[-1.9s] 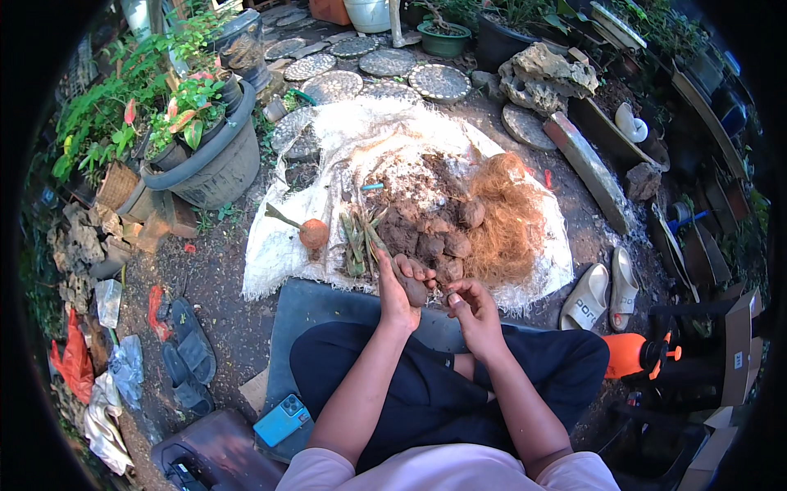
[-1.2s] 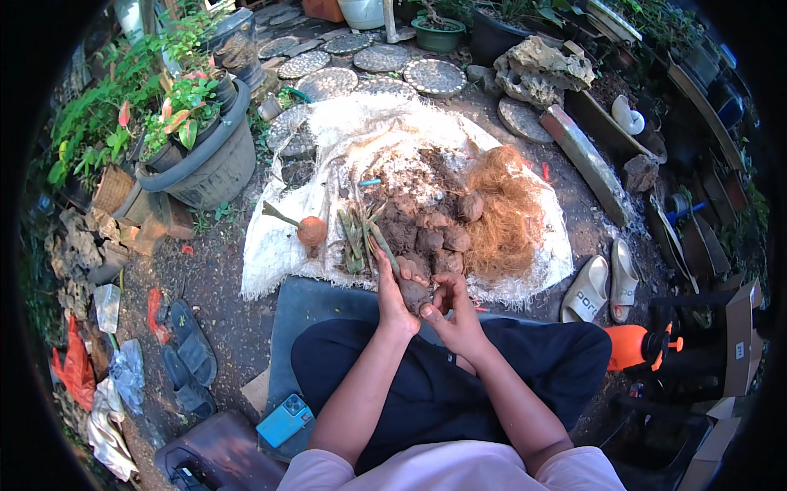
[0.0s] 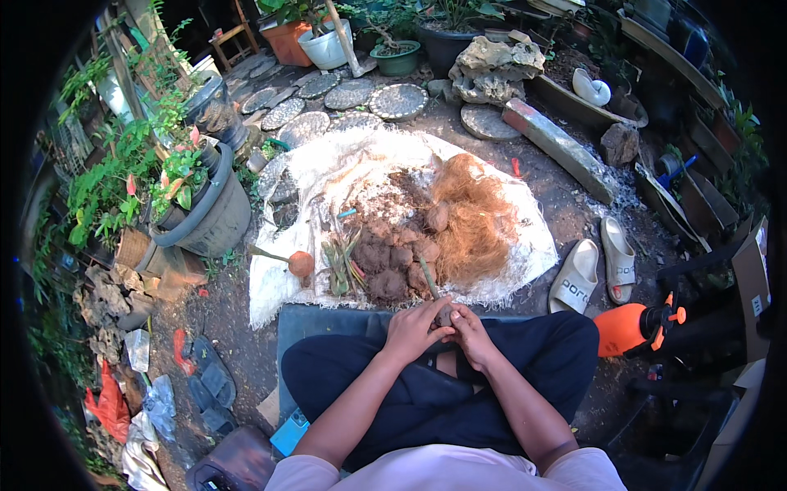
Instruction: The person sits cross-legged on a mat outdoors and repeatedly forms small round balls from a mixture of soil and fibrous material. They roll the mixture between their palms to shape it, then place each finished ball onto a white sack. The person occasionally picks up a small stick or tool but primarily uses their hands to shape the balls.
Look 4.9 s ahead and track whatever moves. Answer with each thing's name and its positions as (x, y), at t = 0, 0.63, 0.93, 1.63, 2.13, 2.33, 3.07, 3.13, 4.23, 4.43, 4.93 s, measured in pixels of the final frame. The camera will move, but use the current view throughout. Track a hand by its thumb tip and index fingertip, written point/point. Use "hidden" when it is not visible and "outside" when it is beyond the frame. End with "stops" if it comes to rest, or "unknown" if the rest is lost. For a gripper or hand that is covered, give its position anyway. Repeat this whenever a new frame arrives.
soil ball with green plant stem: (444, 314) (437, 306) (449, 306) (435, 310) (416, 309) (414, 306) (392, 274) (388, 274) (405, 277) (408, 275) (414, 277)
left hand: (454, 332)/(446, 296) (446, 337)/(432, 287) (446, 329)/(432, 287) (445, 321)/(445, 310) (435, 311)/(426, 297) (429, 307)/(414, 291) (412, 269)/(396, 257) (408, 265)/(398, 256) (388, 265)/(405, 257) (392, 269)/(408, 257) (406, 283)/(416, 260)
right hand: (451, 312)/(441, 306) (442, 303)/(433, 300) (454, 299)/(445, 303) (432, 303)/(436, 289) (402, 299)/(396, 274) (411, 269)/(398, 245) (409, 228)/(410, 217) (418, 225)/(420, 214) (441, 270)/(442, 268) (435, 273)/(438, 265) (424, 277)/(430, 261)

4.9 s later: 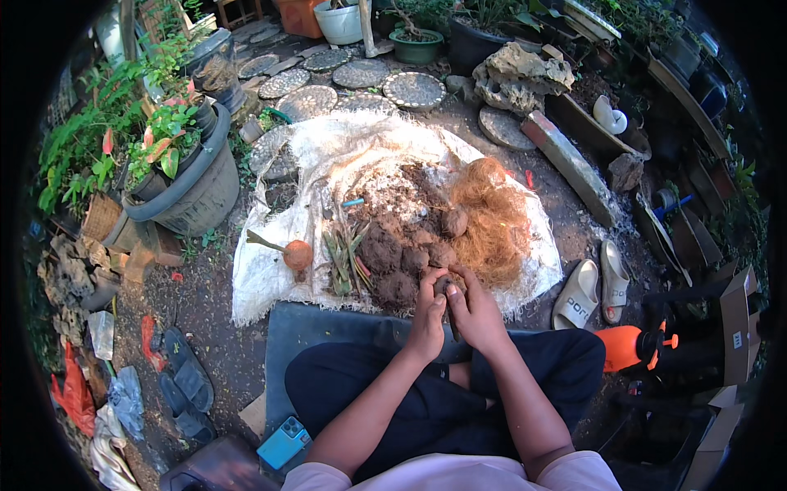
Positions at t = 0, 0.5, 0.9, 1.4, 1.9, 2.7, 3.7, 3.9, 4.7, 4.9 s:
soil ball with green plant stem: (443, 287) (467, 292) (468, 293) (469, 296) (463, 300) (477, 301) (477, 304) (477, 305) (478, 302) (483, 295)
left hand: (440, 294)/(444, 268) (473, 313)/(459, 274) (470, 306)/(461, 274) (463, 303)/(459, 275) (471, 315)/(455, 279) (444, 302)/(435, 268) (443, 304)/(445, 289) (446, 304)/(447, 291) (442, 303)/(447, 298) (443, 306)/(444, 300)
right hand: (455, 288)/(458, 270) (481, 288)/(466, 292) (482, 289)/(458, 293) (470, 307)/(467, 303) (468, 309)/(459, 302) (457, 310)/(464, 289) (463, 303)/(470, 293) (462, 304)/(468, 293) (468, 298)/(470, 288) (482, 286)/(473, 278)

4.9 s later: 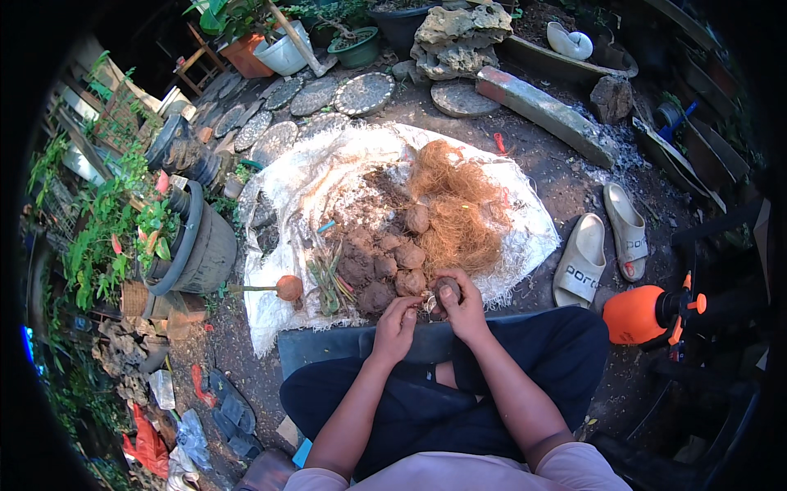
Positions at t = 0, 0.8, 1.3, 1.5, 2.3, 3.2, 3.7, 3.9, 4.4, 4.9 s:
soil ball with green plant stem: (446, 292) (439, 288) (418, 320) (426, 326) (427, 315) (445, 307) (455, 298) (460, 308) (423, 286) (380, 306)
left hand: (413, 309)/(419, 301) (406, 307)/(405, 299) (397, 312)/(394, 295) (406, 311)/(400, 282) (412, 302)/(414, 295) (387, 290)/(401, 286) (397, 287)/(407, 282) (403, 285)/(412, 280) (405, 288)/(417, 273) (367, 279)/(376, 298)
right hand: (438, 284)/(436, 275) (447, 279)/(443, 272) (416, 335)/(412, 309) (410, 342)/(415, 331) (415, 322)/(419, 303) (424, 309)/(433, 310) (445, 299)/(442, 286) (453, 287)/(452, 289) (426, 279)/(429, 263) (388, 341)/(384, 307)

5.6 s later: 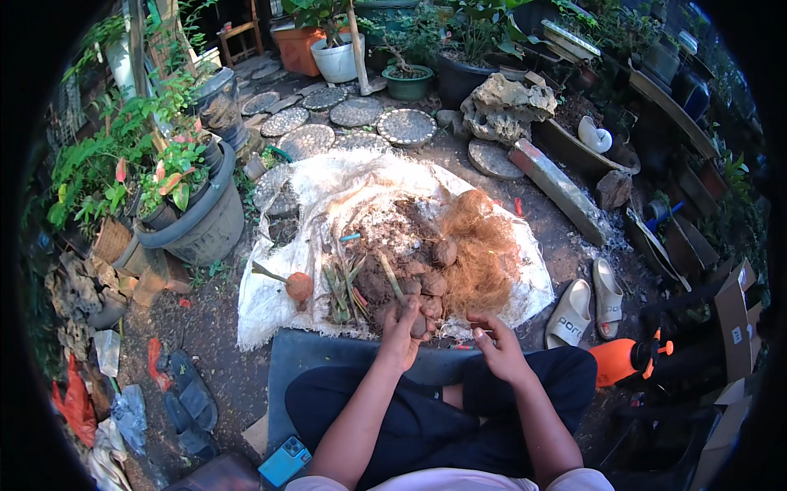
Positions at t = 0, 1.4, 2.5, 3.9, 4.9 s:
soil ball with green plant stem: (416, 323) (449, 330) (460, 330) (431, 322) (448, 331)
left hand: (416, 302)/(416, 304) (428, 319)/(438, 319) (416, 313)/(429, 314) (427, 316)/(430, 312) (461, 331)/(463, 324)
right hand: (476, 332)/(470, 317) (441, 341)/(451, 316) (451, 330)/(454, 322) (471, 320)/(446, 307) (454, 334)/(455, 330)

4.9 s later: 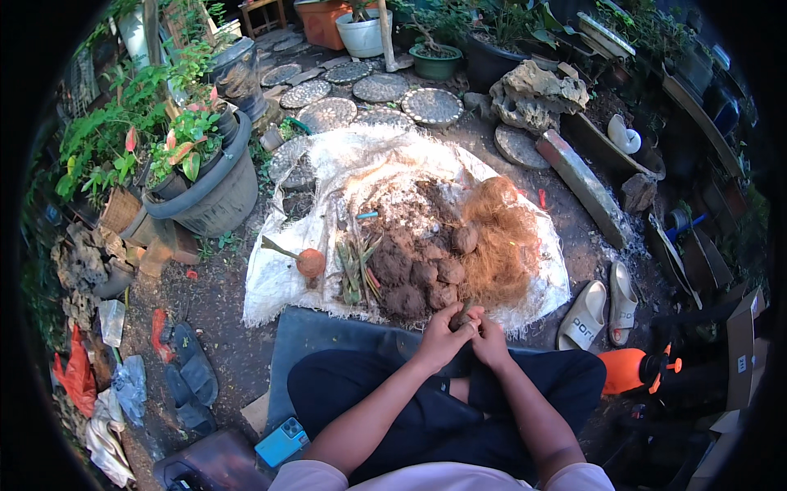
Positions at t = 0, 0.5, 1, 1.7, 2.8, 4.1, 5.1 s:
soil ball with green plant stem: (461, 322) (462, 327) (447, 323) (423, 320) (432, 339) stops
rough dark lump of soil: (424, 273) (424, 273) (428, 275) (470, 288) (452, 312) (445, 319) (436, 322)
left hand: (476, 324)/(479, 316) (479, 334)/(482, 312) (450, 307)/(458, 297) (420, 284)/(422, 277) (429, 302)/(442, 311) (440, 310)/(444, 321) (420, 306)/(429, 313)
right hand: (467, 325)/(468, 320) (437, 293)/(437, 270) (435, 286)/(435, 259) (490, 275)/(467, 282) (450, 313)/(455, 297) (447, 318)/(450, 304) (454, 311)/(447, 305)

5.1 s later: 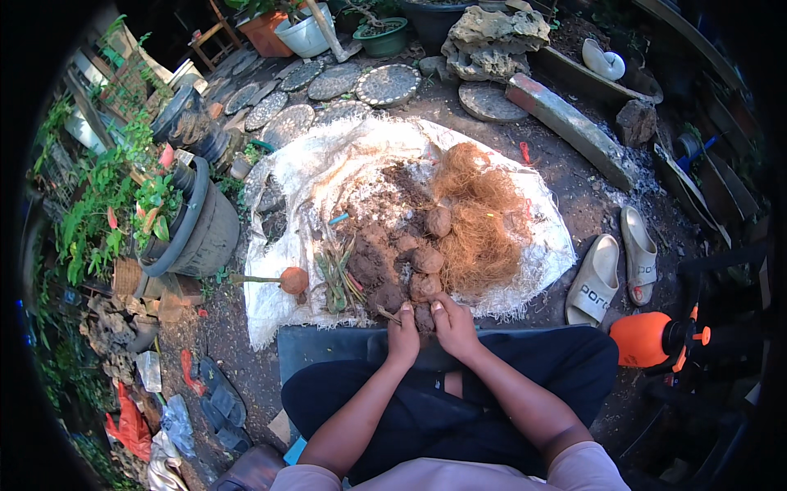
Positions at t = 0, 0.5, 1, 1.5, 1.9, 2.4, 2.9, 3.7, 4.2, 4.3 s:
soil ball with green plant stem: (418, 336) (411, 339) (407, 338) (401, 333) (392, 330) (378, 323) (387, 319) (387, 327) (386, 322) (387, 319)
rough dark lump of soil: (423, 317) (418, 310) (415, 308) (410, 308) (401, 305) (395, 294) stops
left hand: (403, 303)/(418, 306) (391, 294)/(407, 297) (396, 293)/(411, 297) (394, 293)/(398, 305) (382, 291)/(389, 301) (349, 283)/(363, 287) (358, 283)/(376, 279) (347, 287)/(372, 292) stops
right hand: (434, 305)/(429, 298) (414, 328)/(421, 292) (414, 327)/(421, 292) (412, 324)/(427, 311) (412, 325)/(421, 320) (431, 302)/(446, 300) (437, 294)/(448, 297) (430, 307)/(440, 311) stops

